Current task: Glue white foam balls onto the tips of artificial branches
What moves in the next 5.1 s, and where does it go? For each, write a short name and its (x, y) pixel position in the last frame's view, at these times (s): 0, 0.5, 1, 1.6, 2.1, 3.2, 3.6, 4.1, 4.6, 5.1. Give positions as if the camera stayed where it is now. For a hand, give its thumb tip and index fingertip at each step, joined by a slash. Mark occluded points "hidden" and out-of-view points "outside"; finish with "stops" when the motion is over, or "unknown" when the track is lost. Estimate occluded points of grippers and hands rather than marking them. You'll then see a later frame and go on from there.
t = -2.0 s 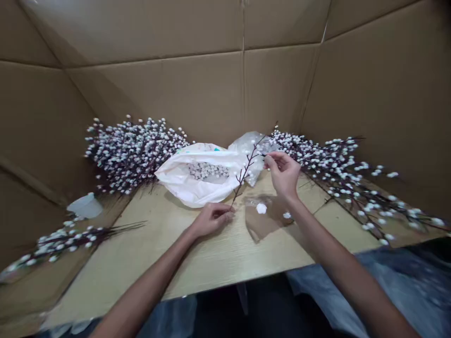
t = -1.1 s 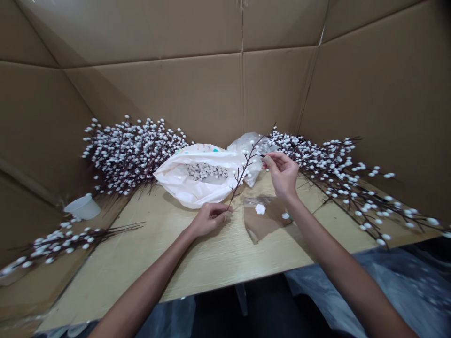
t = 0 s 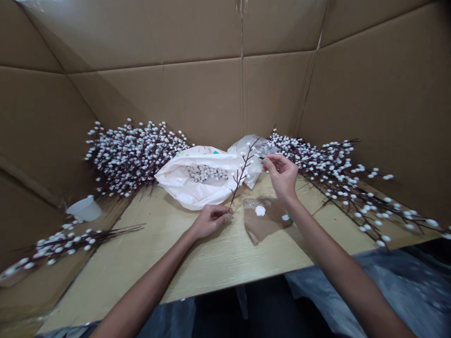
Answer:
brown branch with white balls: (242, 170) (243, 170) (251, 172) (252, 172) (251, 171) (256, 174) stops
thin dark glue applicator stick: (262, 159) (265, 156) (280, 148) (280, 148) (282, 149) (296, 142) (294, 142) (299, 143) (292, 142) (292, 143)
right hand: (264, 159)/(265, 159) (267, 157)/(268, 159) (284, 148)/(285, 149) (282, 149)/(284, 150) (286, 147)/(287, 149) (298, 142)/(297, 142) (297, 142)/(296, 142) (303, 140)/(302, 141) (295, 143)/(296, 142) (294, 143)/(295, 142)

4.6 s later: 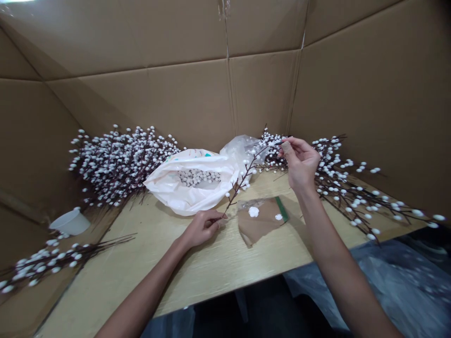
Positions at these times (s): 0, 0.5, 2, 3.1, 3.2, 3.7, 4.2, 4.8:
brown branch with white balls: (247, 174) (246, 173) (223, 170) (201, 168) (198, 168) (211, 159) (215, 156) (213, 162)
thin dark glue applicator stick: (280, 143) (279, 143) (285, 219) hidden hidden hidden hidden hidden
left hand: (221, 222)/(228, 222) (222, 222)/(229, 222) (226, 219)/(226, 216) (216, 215)/(222, 211) (214, 214)/(221, 211) (218, 212)/(221, 207) (196, 227)/(201, 220) (192, 226)/(199, 224)
right hand: (283, 143)/(283, 142) (282, 143)/(283, 142) (286, 219)/(286, 219) (206, 201)/(206, 203) (206, 200)/(205, 202) (214, 189)/(216, 190) (223, 185)/(225, 183) (220, 187)/(222, 186)

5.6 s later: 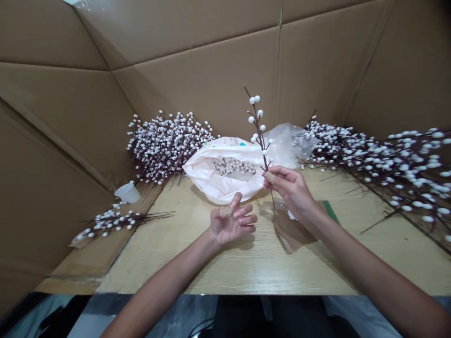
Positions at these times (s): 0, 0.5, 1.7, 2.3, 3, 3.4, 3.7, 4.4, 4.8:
brown branch with white balls: (261, 143) (260, 146) (267, 137) (272, 133) (270, 138) (284, 42) outside outside outside
white foam ball: hidden hidden hidden hidden hidden (247, 108) (228, 81) (243, 79) (244, 79)
left hand: (230, 217)/(231, 211) (207, 218)/(229, 228) (240, 183)/(232, 182) (248, 167)/(245, 164) (248, 180)/(256, 175) (248, 110)/(244, 98) (220, 79)/(214, 69) (234, 77)/(231, 73) (234, 76)/(233, 71)
right hand: (265, 176)/(267, 175) (265, 178)/(266, 176) (270, 171)/(270, 171) (274, 167)/(274, 167) (274, 167)/(275, 168) (281, 113)/(282, 122) (269, 78)/(272, 93) (268, 91)/(263, 93) (266, 89)/(265, 91)

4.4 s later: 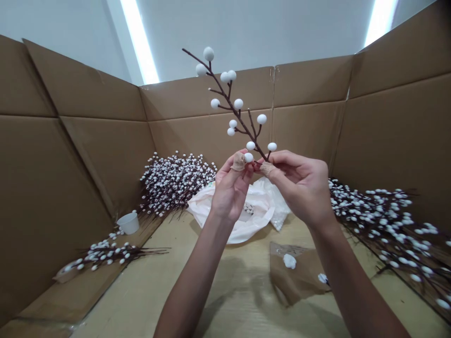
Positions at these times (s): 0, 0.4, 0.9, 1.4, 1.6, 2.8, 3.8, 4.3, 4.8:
brown branch with white balls: (238, 117) (238, 116) (237, 117) (239, 116) (240, 112) (248, 113) (251, 113) (248, 119) (230, 123)
white foam ball: (248, 157) (249, 157) (250, 158) (251, 158) (253, 158) (257, 160) (260, 160) (260, 160) (243, 164)
left hand: (243, 155)/(242, 154) (243, 154)/(243, 154) (247, 157)/(246, 156) (248, 155)/(246, 156) (249, 156)/(248, 158) (256, 159)/(254, 158) (261, 160)/(256, 159) (263, 161)/(257, 160) (234, 158)/(237, 147)
right hand: (262, 167)/(259, 169) (261, 166)/(260, 168) (261, 165)/(256, 165) (260, 165)/(258, 165) (261, 164)/(259, 165) (263, 159)/(262, 164) (266, 159)/(268, 162) (265, 161)/(267, 164) (248, 169)/(252, 169)

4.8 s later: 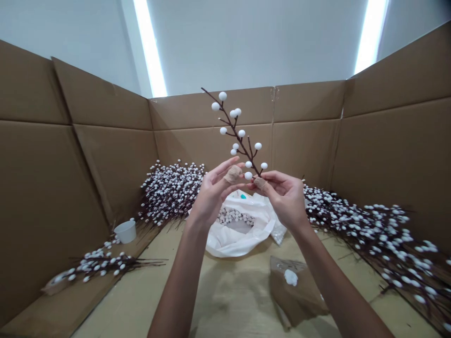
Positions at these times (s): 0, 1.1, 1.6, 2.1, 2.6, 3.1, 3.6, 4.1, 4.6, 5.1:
brown branch with white balls: (237, 138) (200, 159) (205, 161) (212, 162) (227, 169) (245, 179) (251, 183) (248, 185) (247, 180) (248, 183)
white foam ball: (248, 176) (209, 193) (204, 201) (207, 204) hidden hidden hidden hidden hidden hidden
left hand: (241, 170)/(243, 160) (216, 167)/(215, 168) (218, 173)/(219, 174) (227, 180)/(225, 180) (241, 189)/(240, 191) (259, 197)/(257, 198) (264, 202)/(257, 205) (262, 198)/(255, 203) (262, 199)/(261, 195) (263, 197)/(259, 198)
right hand: (253, 181)/(257, 181) (242, 198)/(238, 211) (226, 223)/(224, 224) (229, 221)/(225, 218) (242, 200)/(240, 198) (272, 181)/(265, 177) (269, 185)/(264, 181) (261, 186)/(258, 184) (263, 180)/(260, 180) (260, 184)/(258, 182)

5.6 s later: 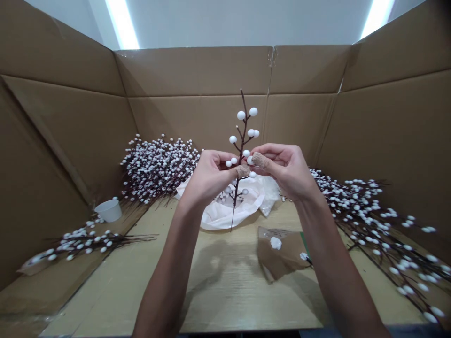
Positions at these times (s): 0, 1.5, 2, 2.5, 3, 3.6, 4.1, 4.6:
brown branch with white balls: (240, 159) (278, 146) (273, 150) (271, 156) (269, 156) (265, 148) (265, 148) (261, 148)
left hand: (257, 171)/(251, 175) (223, 198)/(228, 197) (222, 198)/(227, 194) (254, 186)/(256, 183) (243, 145)/(243, 138) stops
right hand: (252, 157)/(248, 157) (280, 132)/(274, 133) (274, 134)/(269, 136) (271, 138)/(271, 140) (262, 144)/(262, 148) (261, 146)/(262, 150) (261, 146)/(261, 151) (258, 150)/(256, 151)

